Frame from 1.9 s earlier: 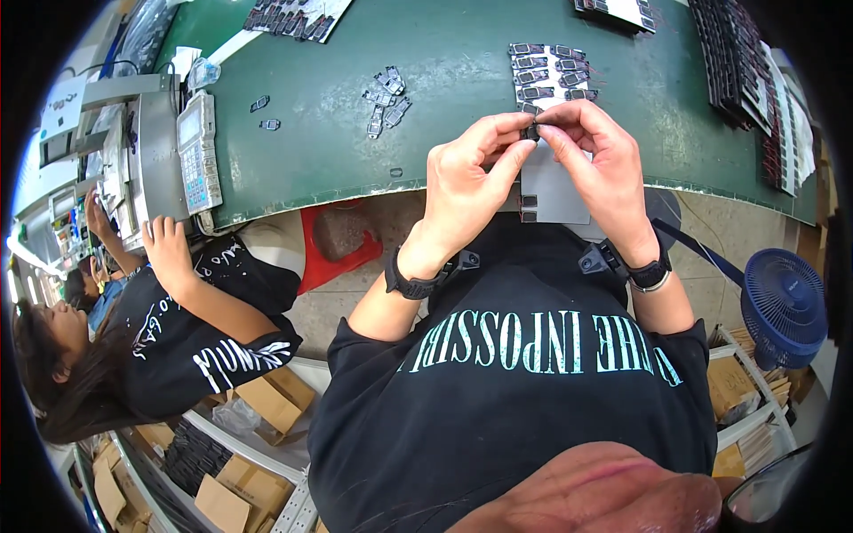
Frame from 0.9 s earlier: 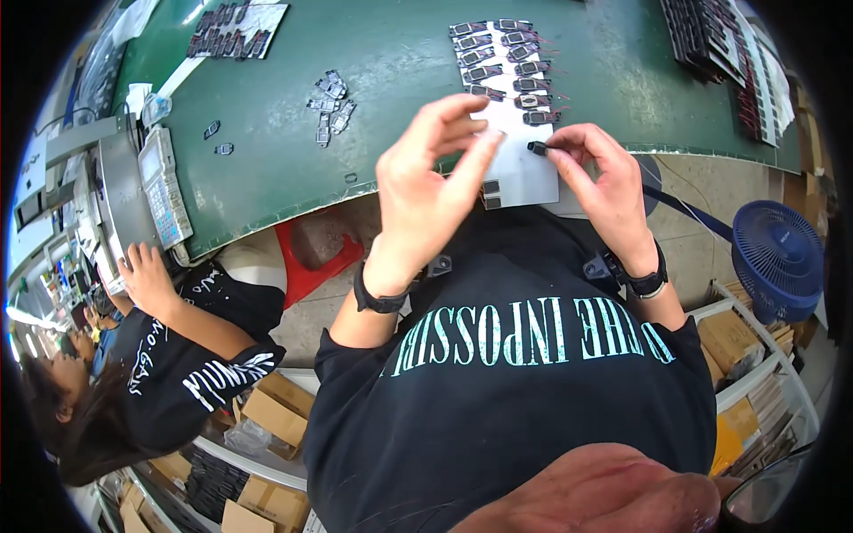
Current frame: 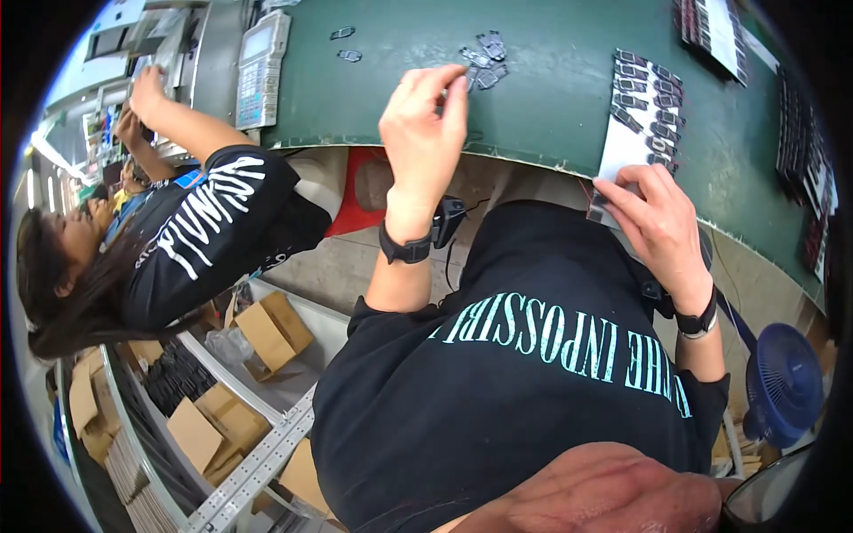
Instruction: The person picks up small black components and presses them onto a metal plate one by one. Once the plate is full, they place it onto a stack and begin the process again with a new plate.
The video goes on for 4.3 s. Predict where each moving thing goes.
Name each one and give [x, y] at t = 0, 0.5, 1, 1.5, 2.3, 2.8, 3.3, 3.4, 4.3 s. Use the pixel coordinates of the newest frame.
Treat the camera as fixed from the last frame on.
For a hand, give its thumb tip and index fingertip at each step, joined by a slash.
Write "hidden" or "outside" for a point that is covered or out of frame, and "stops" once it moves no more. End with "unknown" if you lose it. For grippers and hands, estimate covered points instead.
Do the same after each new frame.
black plastic housing: [477, 44] [493, 73] [622, 117] [596, 48] [596, 15] [591, 20] [606, 24] [605, 23] [664, 88]
small black wired speaker: [598, 199] [612, 169] [628, 130] [595, 60] [598, 28] [591, 34] [605, 38] [603, 38] hidden
left hand: [461, 83]/[459, 72] [480, 80]/[478, 67] [596, 125]/[610, 103] [580, 71]/[587, 42] [584, 24]/[594, 6] [582, 32]/[591, 14] [597, 39]/[601, 24] [596, 38]/[596, 25] [607, 31]/[604, 12]
right hand: [616, 207]/[604, 181] [596, 198]/[589, 183] [645, 139]/[637, 114] [614, 57]/[609, 41] [610, 20]/[609, 15] [607, 28]/[606, 22] [621, 33]/[617, 10] [618, 35]/[615, 7] [678, 116]/[678, 95]

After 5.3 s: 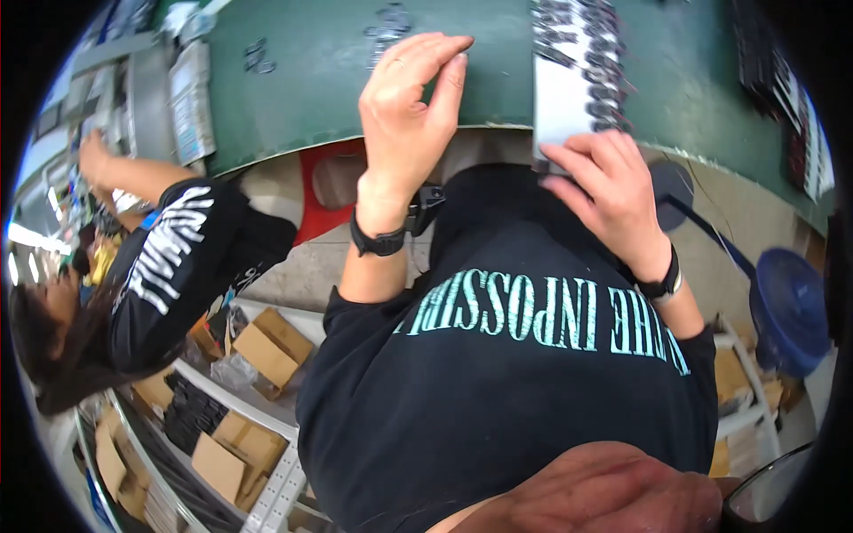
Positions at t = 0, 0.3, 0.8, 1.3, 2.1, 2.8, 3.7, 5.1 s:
small black wired speaker: [541, 167] [546, 159] [555, 146] [585, 77] [565, 60] [557, 86] [569, 61] [540, 65]
left hand: [461, 63]/[467, 42] [389, 57]/[385, 46] outside [436, 4]/outside outside [498, 2]/[497, 16] outside outside
right hand: [571, 172]/[565, 147] [558, 176]/[549, 155] [535, 95]/[522, 81] outside outside [537, 3]/outside outside outside

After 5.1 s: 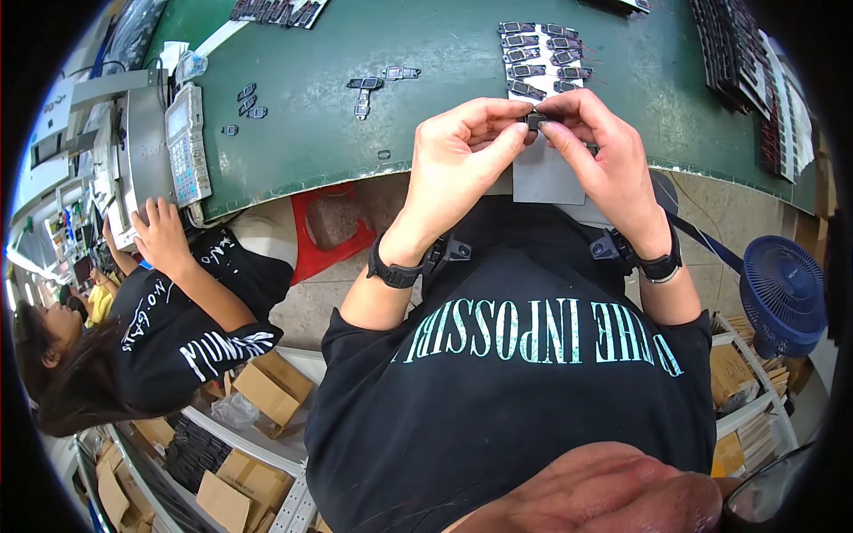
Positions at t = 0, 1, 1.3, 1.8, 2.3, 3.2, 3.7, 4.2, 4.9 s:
black plastic housing: [534, 119] [574, 187] [599, 233] [605, 240] [604, 232] [585, 163] stops
black plastic housing: [403, 72] [403, 72] [403, 72] [403, 72] [403, 72] [403, 72] [403, 72] [444, 64] [499, 18]
left hand: [520, 131]/[524, 106] [564, 191]/[560, 177] [582, 244]/[579, 222] [561, 266]/[576, 257] [558, 257]/[576, 245] [532, 203]/[541, 185] [392, 114]/[390, 100] [406, 84]/[403, 81] [486, 36]/[472, 11]
right hand: [550, 131]/[545, 111] [581, 199]/[581, 178] [605, 238]/[607, 226] [617, 245]/[620, 232] [618, 239]/[620, 222] [690, 44]/[686, 28] [671, 36]/[666, 18] [666, 13]/outside [599, 18]/[576, 1]

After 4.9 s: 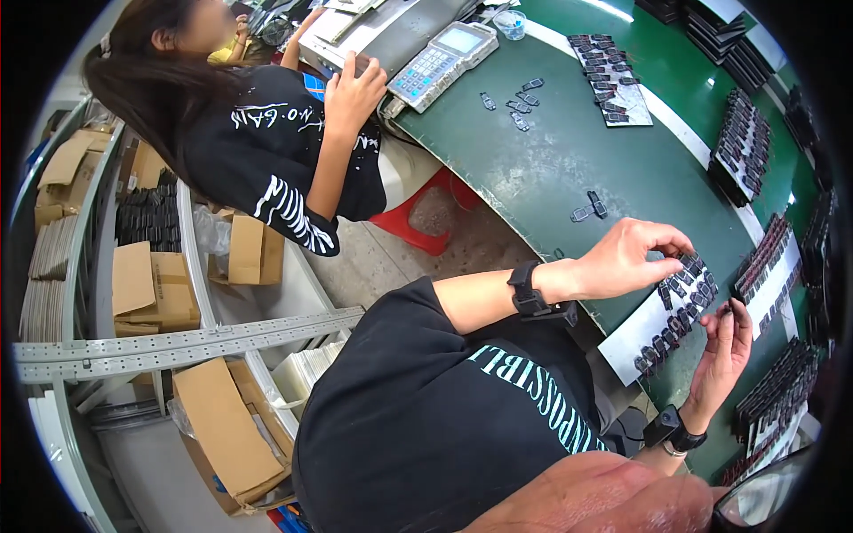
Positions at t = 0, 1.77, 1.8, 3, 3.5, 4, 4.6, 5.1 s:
black plastic housing: [688, 259] [650, 342] [650, 342] [641, 346] [642, 369] [663, 365] stops
small black wired speaker: [728, 308] [654, 350] [654, 350] hidden hidden hidden hidden hidden
black plastic housing: [597, 204] [597, 204] [597, 204] [597, 204] [597, 204] [611, 202] [628, 199] [666, 259]
left hand: [676, 271]/[686, 250] [641, 348]/[656, 334] [641, 348]/[656, 334] [635, 347]/[644, 337] [662, 291]/[673, 279] [633, 218]/[642, 209] [636, 208]/[647, 204] [659, 259]/[663, 246]
right hand: [727, 321]/[729, 298] [660, 354]/[659, 349] [661, 354]/[659, 348] [644, 353]/[656, 338] [644, 383]/[653, 376] [700, 389]/[711, 378] [782, 313]/[788, 306] [778, 310]/[782, 304]

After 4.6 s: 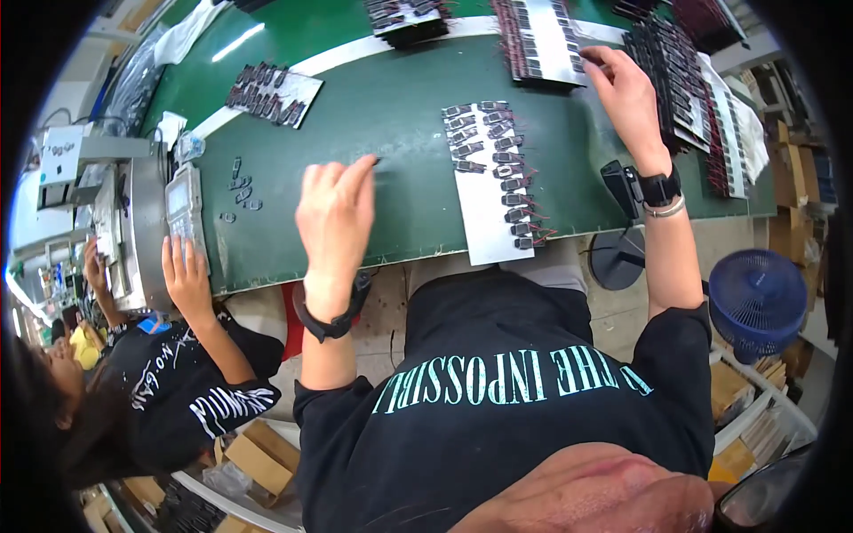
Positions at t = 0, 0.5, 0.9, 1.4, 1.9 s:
black plastic housing: [376, 161] [471, 150] [463, 158] [457, 155] [462, 139]
left hand: [370, 177]/[373, 163] [430, 182]/[422, 170] [425, 185]/[421, 176] [425, 190]/[412, 179] [424, 179]/[412, 158]
right hand: [594, 71]/[594, 59] [592, 70]/[591, 60] [594, 71]/[591, 59] [597, 69]/[595, 57] [621, 117]/[607, 104]

